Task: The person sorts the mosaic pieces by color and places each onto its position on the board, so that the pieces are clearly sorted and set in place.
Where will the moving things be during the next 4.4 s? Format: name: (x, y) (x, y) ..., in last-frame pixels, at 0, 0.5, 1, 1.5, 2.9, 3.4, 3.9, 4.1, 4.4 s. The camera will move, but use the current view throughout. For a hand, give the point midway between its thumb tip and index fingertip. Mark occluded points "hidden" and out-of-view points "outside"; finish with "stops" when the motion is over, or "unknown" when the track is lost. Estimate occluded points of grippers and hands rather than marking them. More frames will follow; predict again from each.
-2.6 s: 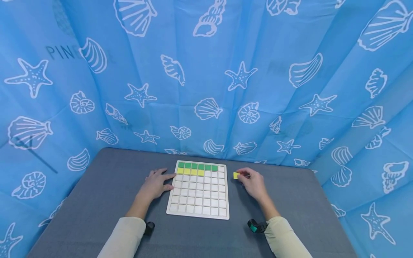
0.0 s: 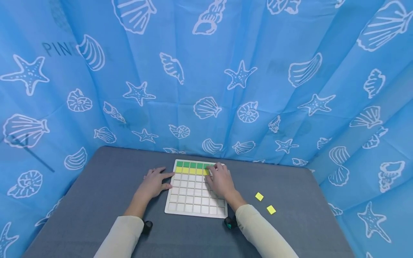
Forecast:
yellow square mosaic tile: (259, 196) (259, 196) (259, 196) (259, 196) (259, 196) (260, 196) (259, 195) (258, 192) (254, 189)
right hand: (210, 171) (212, 172) (218, 176) (225, 178) (255, 190) (263, 196) (262, 196) (261, 193) (256, 189)

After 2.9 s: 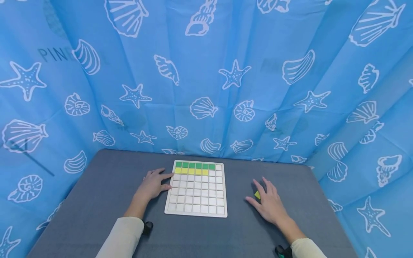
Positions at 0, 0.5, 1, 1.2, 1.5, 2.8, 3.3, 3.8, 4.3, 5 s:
yellow square mosaic tile: (257, 195) (258, 194) (258, 193) (257, 190) (252, 187) (220, 174) (214, 173) stops
right hand: (254, 189) (262, 194) (261, 194) (259, 191) (255, 187) (225, 172) (219, 170) (216, 170) stops

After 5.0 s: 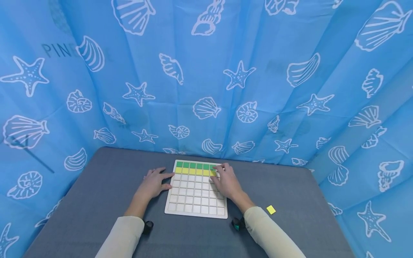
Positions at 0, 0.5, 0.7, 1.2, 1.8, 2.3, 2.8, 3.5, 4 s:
right hand: (216, 172) (218, 171) (221, 173) (229, 179) (243, 183) (256, 190) (266, 199) (272, 207) (274, 210)

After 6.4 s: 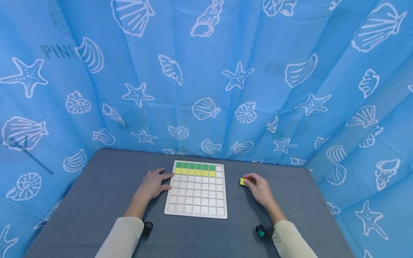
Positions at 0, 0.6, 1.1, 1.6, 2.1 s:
yellow square mosaic tile: (243, 182) (232, 176) (223, 174) (219, 174) (218, 174)
right hand: (248, 179) (237, 174) (229, 172) (224, 172) (223, 173)

